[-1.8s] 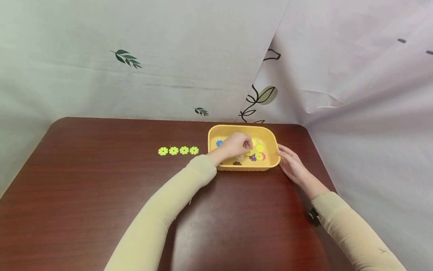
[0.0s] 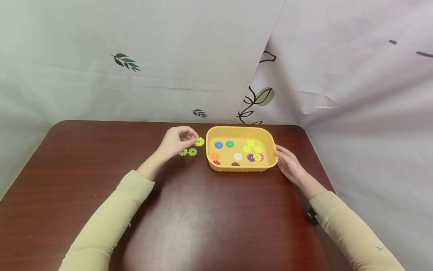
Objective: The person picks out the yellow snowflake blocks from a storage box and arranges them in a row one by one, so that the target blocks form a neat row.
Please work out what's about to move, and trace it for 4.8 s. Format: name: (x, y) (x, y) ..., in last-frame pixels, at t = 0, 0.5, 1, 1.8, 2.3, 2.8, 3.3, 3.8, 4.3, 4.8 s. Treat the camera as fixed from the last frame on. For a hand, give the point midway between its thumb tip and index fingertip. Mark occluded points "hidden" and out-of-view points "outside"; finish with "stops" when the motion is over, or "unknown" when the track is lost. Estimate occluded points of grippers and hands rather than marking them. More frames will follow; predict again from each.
yellow snowflake block: (200, 142) (179, 144) (163, 147) (151, 153) stops
left hand: (194, 139) (171, 141) (154, 145) (145, 150) (145, 150) (145, 150) (144, 150) (155, 142) (184, 134) (215, 132)

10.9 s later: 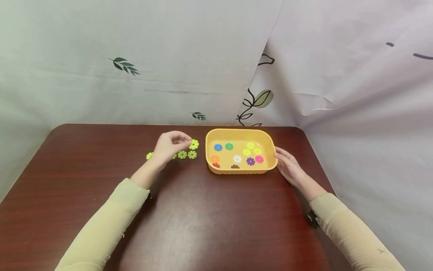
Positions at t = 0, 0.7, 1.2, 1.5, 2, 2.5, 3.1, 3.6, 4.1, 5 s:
yellow snowflake block: (194, 145) (166, 148) (149, 152) (142, 153) (138, 156) stops
left hand: (187, 142) (157, 146) (140, 149) (134, 151) (130, 154) (132, 155) (132, 155) (134, 148) (158, 142) (219, 137)

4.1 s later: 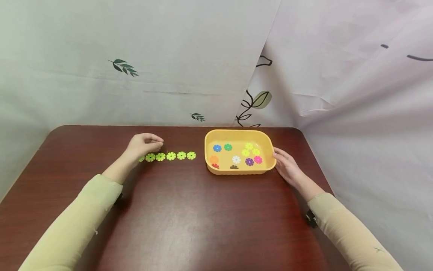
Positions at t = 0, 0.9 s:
left hand: (158, 143) (218, 137)

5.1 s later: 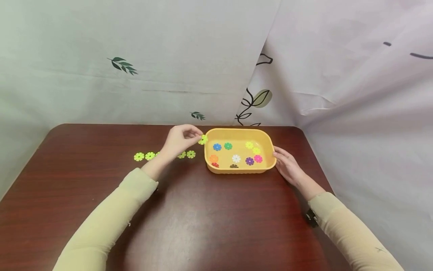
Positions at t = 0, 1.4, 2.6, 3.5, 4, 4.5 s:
yellow snowflake block: (203, 139) (130, 153) (128, 158) stops
left hand: (198, 136) (121, 150) (120, 155) (120, 150) (138, 141) (166, 135)

